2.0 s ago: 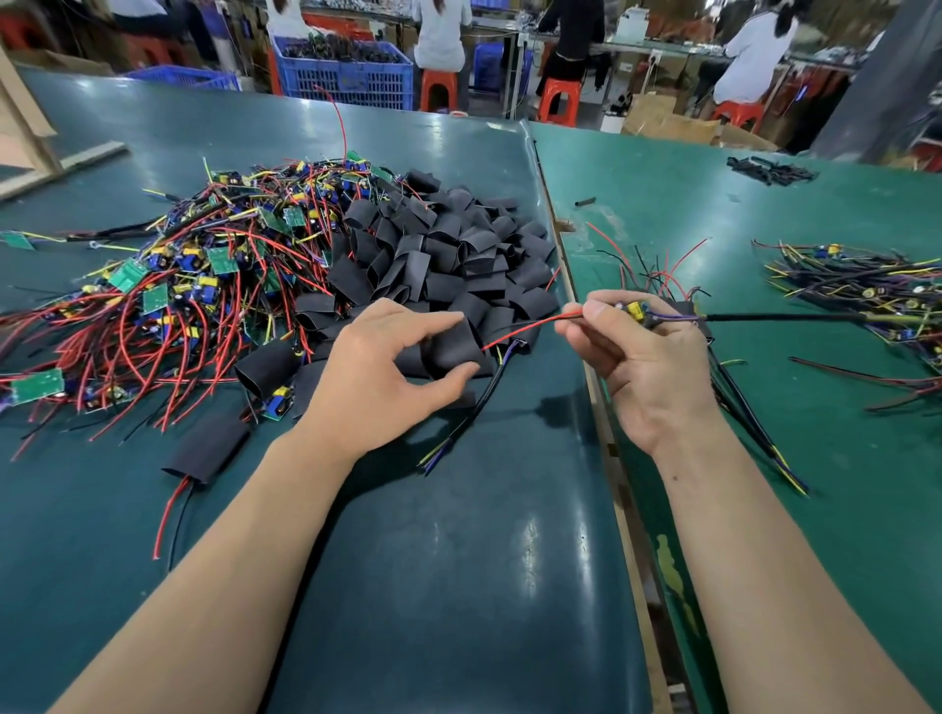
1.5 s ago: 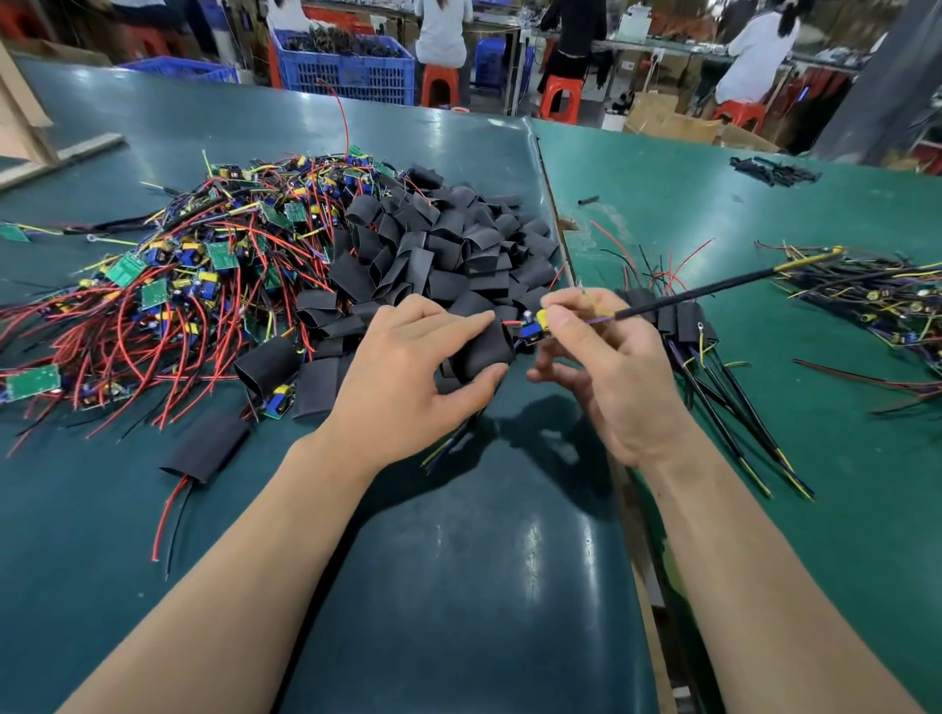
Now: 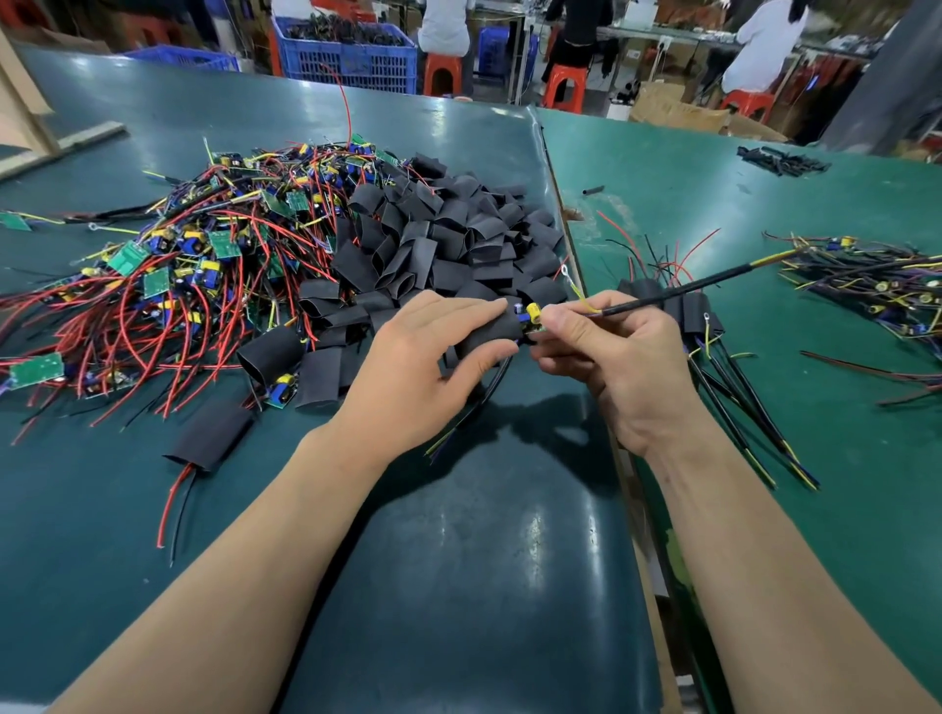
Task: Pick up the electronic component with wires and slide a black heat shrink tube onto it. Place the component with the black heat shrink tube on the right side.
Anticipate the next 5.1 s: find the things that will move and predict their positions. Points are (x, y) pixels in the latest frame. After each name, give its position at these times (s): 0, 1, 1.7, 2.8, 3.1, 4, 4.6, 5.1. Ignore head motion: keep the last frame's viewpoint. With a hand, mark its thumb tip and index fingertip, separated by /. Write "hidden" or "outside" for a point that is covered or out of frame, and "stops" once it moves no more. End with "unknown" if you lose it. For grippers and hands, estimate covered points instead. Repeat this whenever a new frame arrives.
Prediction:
small circuit board with wires: (527, 315) (518, 323) (526, 323) (702, 322) stops
black heat shrink tube: (492, 328) (492, 326) (510, 323) (699, 315) stops
small circuit board with wires: hidden hidden hidden hidden hidden (459, 329) (583, 318) (513, 334)
left hand: (504, 342)/(494, 304) (505, 348)/(495, 296) (498, 342)/(503, 301) (307, 307)/(284, 293) (331, 285)/(290, 272) (458, 322)/(500, 297) (433, 318)/(448, 281) (519, 338)/(513, 354)
right hand: (542, 314)/(550, 316) (532, 326)/(540, 329) (526, 323)/(535, 326) (603, 302)/(584, 312) (599, 303)/(581, 312) (563, 299)/(530, 323) (582, 293)/(570, 298) (531, 330)/(512, 313)

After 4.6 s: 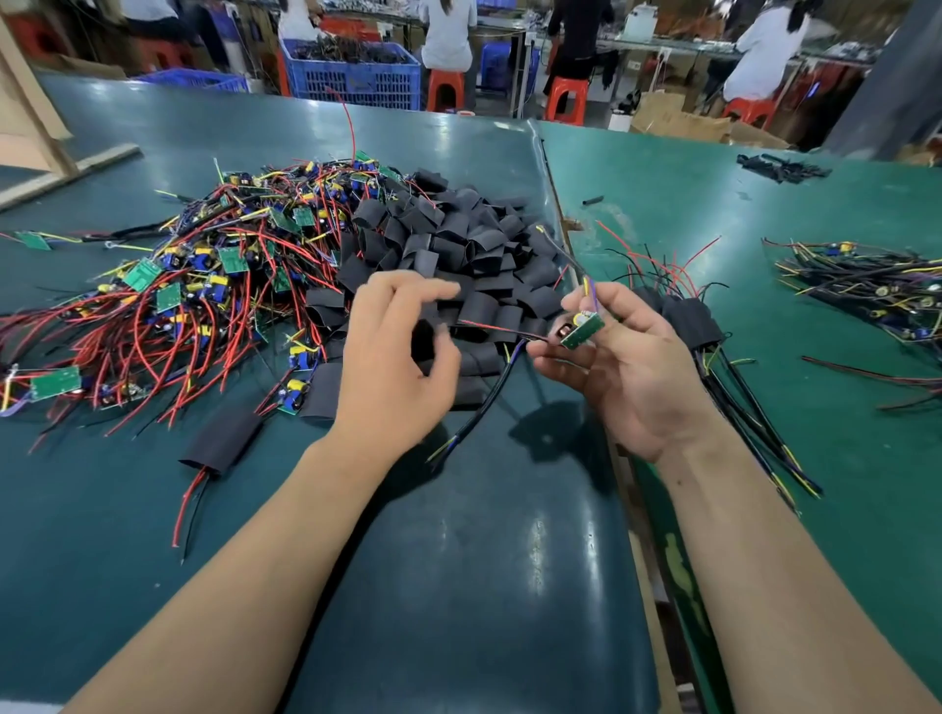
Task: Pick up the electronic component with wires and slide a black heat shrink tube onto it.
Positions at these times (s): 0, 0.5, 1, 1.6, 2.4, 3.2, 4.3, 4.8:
small circuit board with wires: (578, 327) (510, 343) (509, 338) (507, 331) (646, 303) (659, 318) (643, 315) (639, 314)
black heat shrink tube: hidden hidden hidden hidden hidden (425, 376) (449, 331) (448, 329)
left hand: (433, 328)/(447, 293) (516, 347)/(511, 362) (504, 340)/(494, 342) (483, 319)/(483, 321) (456, 388)/(462, 303) (450, 381)/(443, 343) (472, 352)/(453, 290) (467, 349)/(452, 291)
right hand: (577, 303)/(565, 308) (527, 339)/(509, 323) (526, 334)/(510, 328) (522, 322)/(511, 327) (598, 300)/(620, 288) (607, 314)/(627, 301) (592, 307)/(610, 301) (587, 312)/(603, 305)

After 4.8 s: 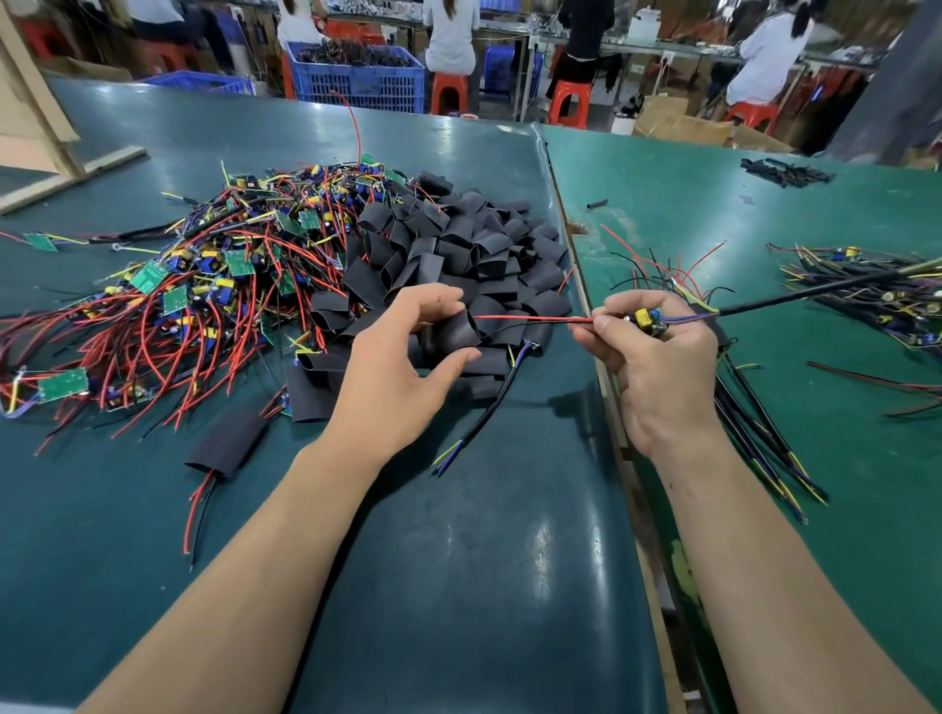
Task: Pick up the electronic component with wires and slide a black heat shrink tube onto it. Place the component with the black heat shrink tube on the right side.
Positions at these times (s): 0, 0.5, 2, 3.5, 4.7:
small circuit board with wires: (645, 319) (633, 324) (534, 325) (535, 339) (668, 331)
black heat shrink tube: (453, 333) (442, 328) (494, 348) (520, 337) (664, 329)
left hand: (472, 353)/(458, 296) (467, 345)/(445, 295) (518, 361)/(498, 315) (510, 357)/(498, 305) (353, 321)/(329, 306)
right hand: (592, 317)/(609, 310) (581, 328)/(593, 320) (554, 323)/(555, 323) (532, 334)/(541, 344) (632, 318)/(624, 321)

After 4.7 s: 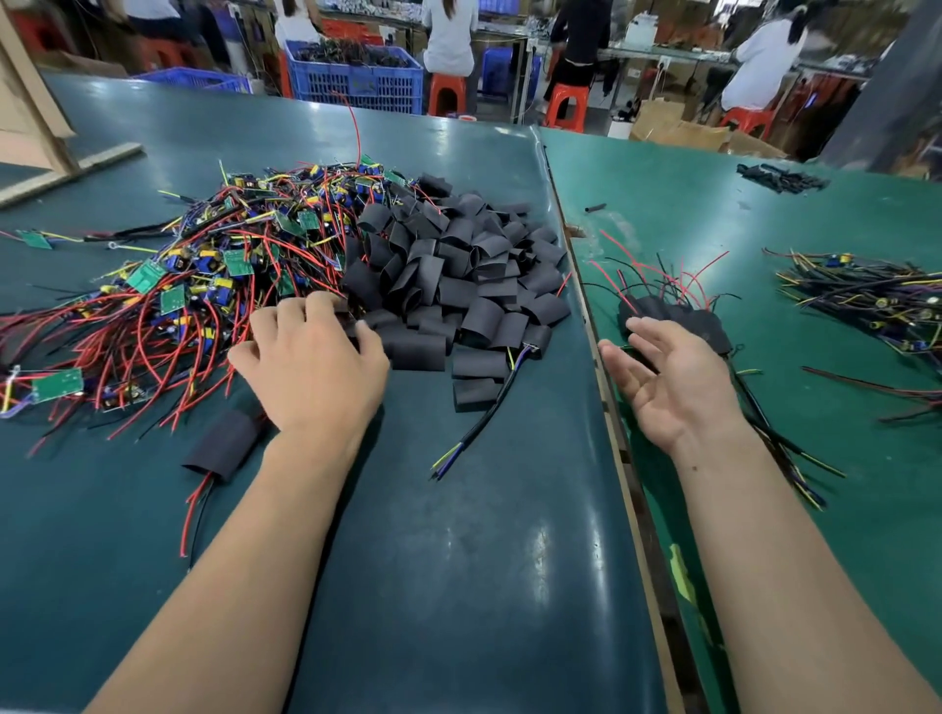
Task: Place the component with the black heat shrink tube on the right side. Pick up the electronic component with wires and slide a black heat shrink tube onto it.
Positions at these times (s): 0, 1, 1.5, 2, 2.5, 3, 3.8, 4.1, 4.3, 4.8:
small circuit board with wires: hidden (230, 303) (326, 260) (555, 393) (591, 312) (602, 309) (645, 316) (656, 311) (665, 310) (652, 312)
black heat shrink tube: (417, 350) (417, 350) (417, 350) (417, 350) (425, 357) (431, 362) (470, 353) (478, 351) (481, 357) (469, 340)
left hand: (353, 323)/(329, 307) (261, 324)/(234, 310) (332, 286)/(330, 287) (526, 396)/(542, 392) (444, 337)/(451, 334) (449, 367)/(441, 339) (481, 355)/(477, 312) (491, 359)/(482, 312) (497, 365)/(486, 314) (489, 349)/(462, 289)
right hand: (633, 322)/(623, 325) (618, 317)/(607, 319) (616, 316)/(604, 317) (526, 359)/(525, 395) (597, 301)/(577, 311) (600, 304)/(588, 283) (593, 315)/(615, 299) (606, 305)/(619, 301) (624, 300)/(635, 297) (612, 298)/(614, 299)

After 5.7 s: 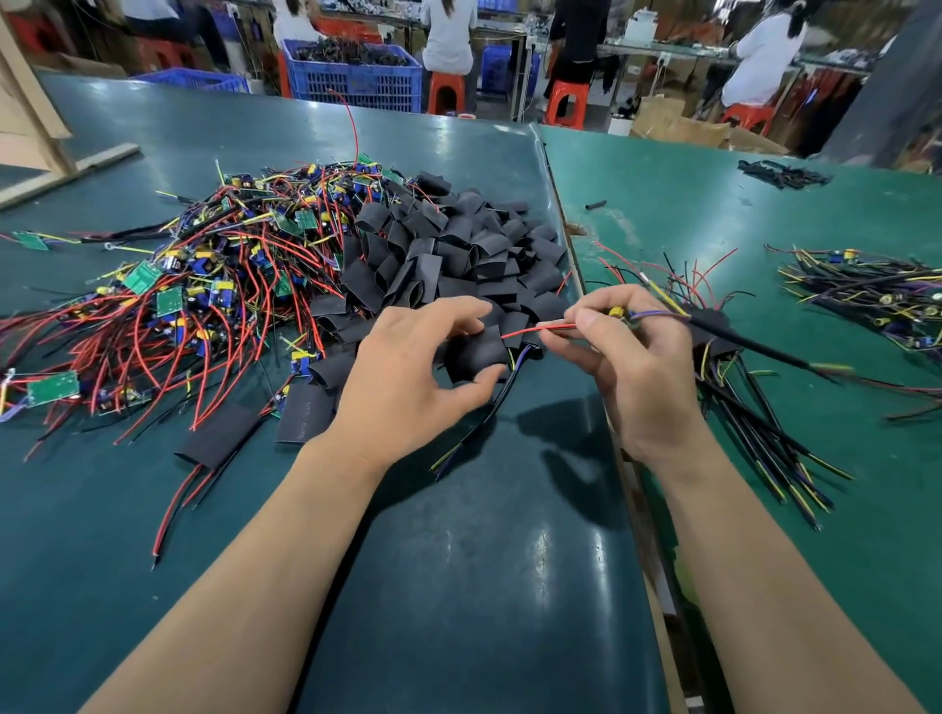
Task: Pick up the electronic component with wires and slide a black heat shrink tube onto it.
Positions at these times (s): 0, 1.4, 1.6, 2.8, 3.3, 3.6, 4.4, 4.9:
small circuit board with wires: (615, 319) (539, 340) (537, 346) (532, 346) (530, 355) (525, 350) (545, 340) (528, 342)
black heat shrink tube: (478, 353) (498, 361) (499, 360) (497, 352) (504, 359) (498, 354) (528, 344) (504, 347)
left hand: (497, 371)/(487, 309) (521, 369)/(511, 322) (520, 370)/(507, 322) (520, 378)/(506, 311) (525, 383)/(506, 324) (536, 397)/(510, 313) (512, 372)/(487, 327) (509, 362)/(500, 320)
right hand: (575, 315)/(578, 315) (555, 345)/(555, 330) (553, 354)/(553, 338) (549, 340)/(554, 344) (545, 342)/(545, 349) (539, 334)/(539, 341) (565, 314)/(559, 324) (536, 327)/(536, 333)

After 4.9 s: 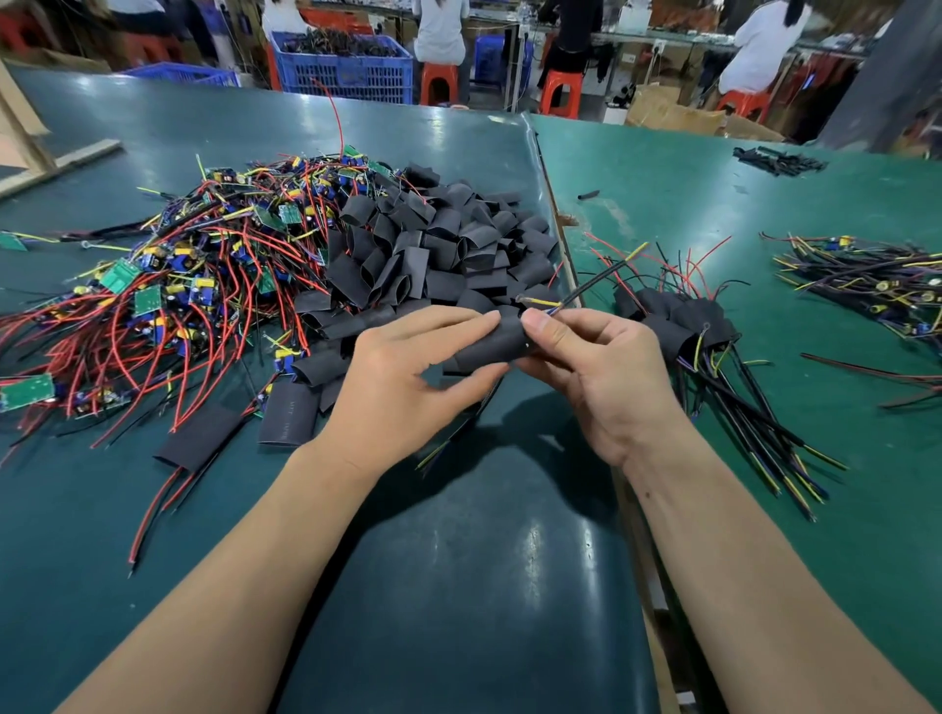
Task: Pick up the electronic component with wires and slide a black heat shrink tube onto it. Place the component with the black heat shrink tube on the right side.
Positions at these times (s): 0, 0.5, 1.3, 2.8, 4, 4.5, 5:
small circuit board with wires: (515, 336) (512, 332) (660, 300) stops
black heat shrink tube: (490, 342) (488, 338) (656, 296) stops
small circuit board with wires: hidden hidden hidden (261, 295) (425, 334) (429, 295) (530, 311)
left hand: (496, 356)/(486, 313) (503, 358)/(485, 304) (446, 303)/(445, 280) (273, 274)/(273, 284) (386, 347)/(409, 317) (420, 297)/(426, 276) (491, 326)/(500, 317)
right hand: (523, 320)/(523, 326) (525, 319)/(515, 325) (655, 312)/(655, 317) (571, 319)/(560, 330) (553, 330)/(544, 343) (556, 330)/(547, 340) (513, 329)/(513, 279)

